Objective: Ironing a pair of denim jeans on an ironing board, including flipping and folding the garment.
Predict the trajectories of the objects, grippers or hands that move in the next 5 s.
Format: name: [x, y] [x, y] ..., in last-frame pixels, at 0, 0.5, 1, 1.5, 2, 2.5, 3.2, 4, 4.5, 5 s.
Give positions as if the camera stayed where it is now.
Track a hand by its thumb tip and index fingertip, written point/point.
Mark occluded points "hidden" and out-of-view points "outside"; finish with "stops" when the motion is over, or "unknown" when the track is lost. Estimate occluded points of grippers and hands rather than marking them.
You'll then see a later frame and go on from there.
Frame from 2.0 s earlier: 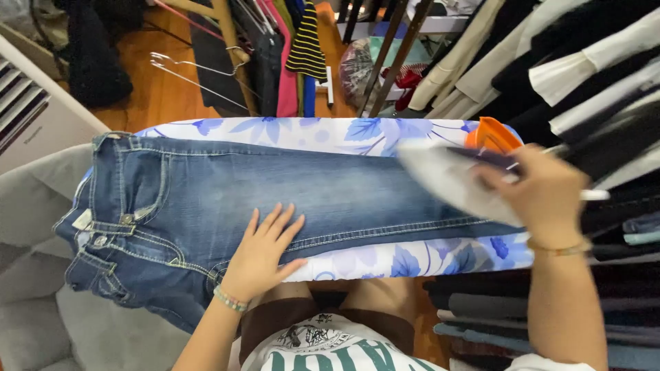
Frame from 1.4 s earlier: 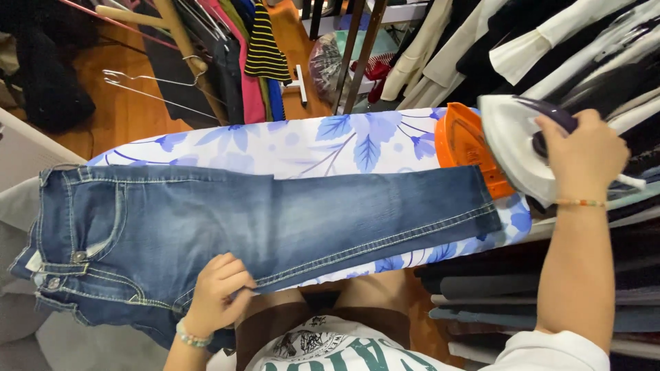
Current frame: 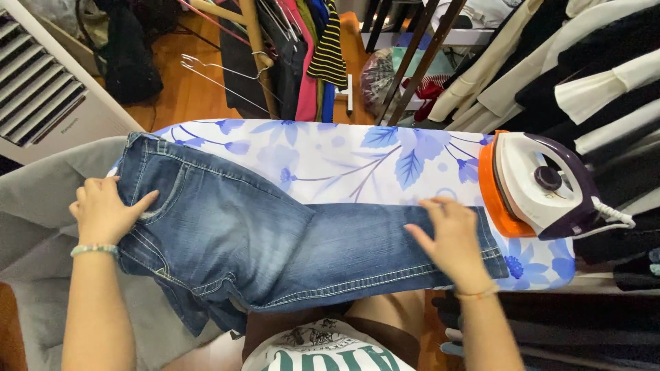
blue denim jeans: [263, 242] [266, 250] [325, 244] [357, 268] [375, 274] [415, 285] [364, 301] [320, 191] [339, 201] [332, 198]
left hand: [156, 193]/[118, 180] [146, 180]/[127, 182] [290, 205]/[308, 199] [324, 240]/[311, 207] [300, 252]/[296, 238] [338, 325]/[331, 307] [217, 331]/[226, 301] outside/[10, 120] [199, 157]/[185, 135] [180, 143]/[173, 140]
right hand: [407, 228]/[419, 202] [426, 255]/[425, 245] [468, 285]/[501, 260] [458, 269]/[464, 247] [488, 282]/[519, 235] [327, 317]/[364, 303] [418, 298]/[451, 299] [464, 112]/[501, 137] [403, 131]/[418, 139] [405, 127]/[420, 136]

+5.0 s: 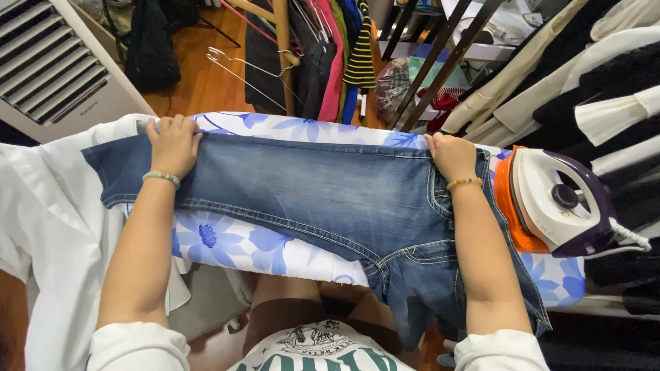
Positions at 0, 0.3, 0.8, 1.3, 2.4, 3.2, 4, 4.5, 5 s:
blue denim jeans: [345, 201] [349, 196] [346, 196] [351, 192] [343, 184] [357, 196] stops
white and purple iron: [560, 202] [560, 202] [560, 202] [560, 202] [560, 202] [560, 202] [539, 153] [387, 177] [372, 220]
left hand: [201, 134]/[194, 132] [199, 135]/[186, 113] [130, 146]/[103, 172] [103, 164]/[61, 165] [401, 224]/[412, 197] [222, 160]/[206, 138] stops
right hand: [424, 136]/[438, 147] [429, 137]/[443, 148] [428, 140]/[441, 151] [393, 154]/[391, 135] [402, 148]/[398, 133] [456, 131]/[468, 116] [528, 136]/[578, 156] [373, 171]/[402, 158] [364, 227]/[391, 209]

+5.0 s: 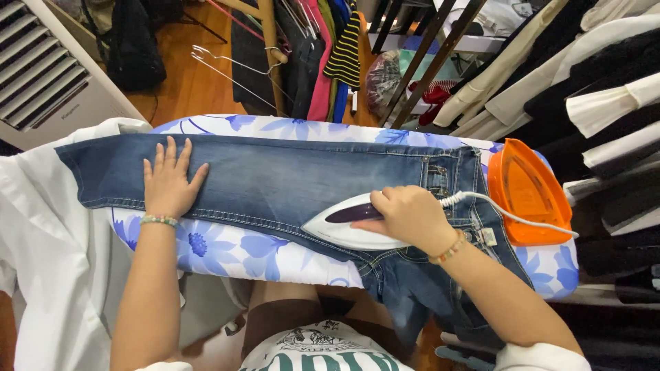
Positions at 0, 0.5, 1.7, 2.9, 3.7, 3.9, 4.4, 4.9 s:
white and purple iron: [363, 222] [361, 167] [303, 184] [244, 159] [268, 189] [304, 156] [351, 162] [371, 203]
left hand: [207, 164]/[189, 142] [206, 165]/[189, 142] [200, 164]/[189, 143] [134, 153]/[147, 138] [130, 155]/[145, 139] [132, 154]/[146, 138] [162, 156]/[166, 143] [172, 161]/[170, 147]
right hand: [356, 228]/[383, 208] [344, 156]/[376, 147] [282, 177]/[313, 161] [215, 148]/[245, 141] [256, 184]/[270, 161] [285, 149]/[311, 134] [338, 153]/[368, 141] [361, 199]/[388, 181]

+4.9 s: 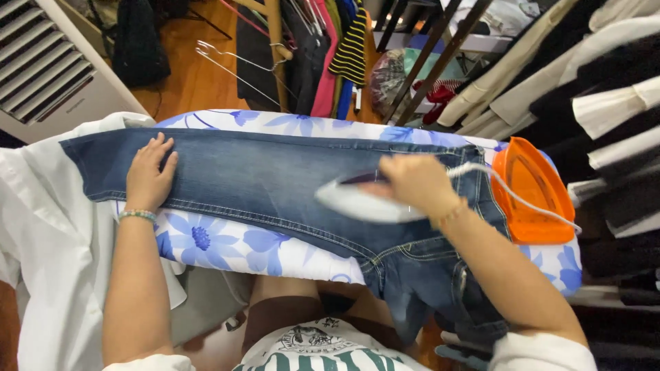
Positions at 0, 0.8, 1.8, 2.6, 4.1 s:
blue denim jeans: [325, 180] [325, 180] [325, 180] [325, 180] [418, 233]
white and purple iron: [373, 198] [462, 231] [536, 203] [540, 180] [552, 170]
left hand: [176, 153]/[174, 140] [228, 180]/[224, 152] [342, 243]/[349, 213] [344, 250]/[349, 218] [326, 245]/[333, 218]
right hand: [364, 193]/[391, 177] [455, 228]/[508, 228] [546, 179]/[589, 208] [551, 152]/[594, 149] [589, 329]/[613, 351]

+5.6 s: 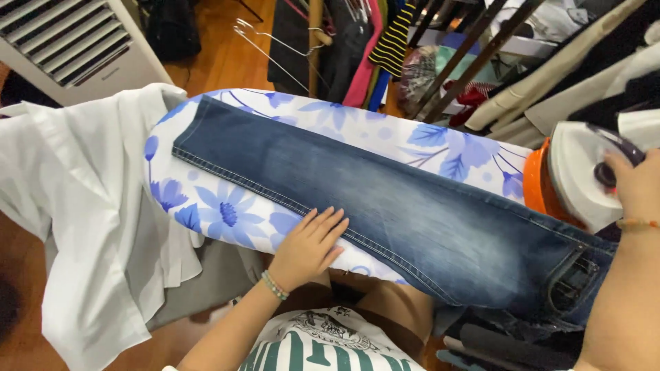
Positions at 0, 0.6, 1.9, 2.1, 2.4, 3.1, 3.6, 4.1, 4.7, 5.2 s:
white and purple iron: [598, 175] [318, 172] [242, 132] [260, 153] [277, 162] [287, 146] [394, 184] [392, 192] [332, 160] [247, 151]
left hand: [346, 249]/[349, 222] [340, 257]/[345, 235] [338, 260]/[343, 236] [338, 258]/[343, 236] [337, 258]/[343, 236] [216, 171]/[209, 154] [204, 132]/[186, 129] [203, 121]/[195, 133] [194, 124]/[189, 128] [145, 125]/[149, 117]
right hand: [603, 152]/[627, 158] [313, 166]/[339, 147] [220, 119]/[256, 114] [243, 147]/[277, 129] [263, 154]/[294, 136] [275, 129]/[301, 127] [390, 171]/[419, 170] [391, 184]/[419, 180] [324, 154]/[349, 145] [228, 144]/[252, 130]

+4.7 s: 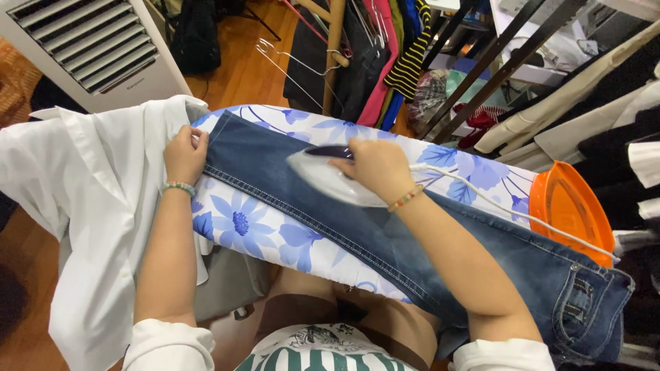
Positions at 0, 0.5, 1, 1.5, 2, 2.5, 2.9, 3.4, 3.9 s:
blue denim jeans: [407, 242] [407, 242] [407, 242] [407, 242] [407, 242] [407, 242] [407, 242] [443, 258] [433, 285]
white and purple iron: [340, 173] [258, 163] [259, 141] [356, 159] [572, 183] [592, 215] [589, 214] [592, 210] [584, 212]
left hand: [207, 135]/[201, 139] [161, 136]/[165, 128] [209, 137]/[194, 130] [218, 140]/[209, 129] [305, 201]/[313, 171] [306, 200]/[313, 170] [329, 187]/[333, 162] [392, 233]/[382, 225] [340, 270]/[315, 253]
right hand: [333, 167]/[357, 159] [240, 155]/[264, 143] [247, 128]/[267, 125] [351, 142]/[379, 138] [582, 164]/[615, 173] [604, 193]/[631, 209] [603, 193]/[628, 203] [602, 187]/[625, 205] [599, 186]/[628, 210]

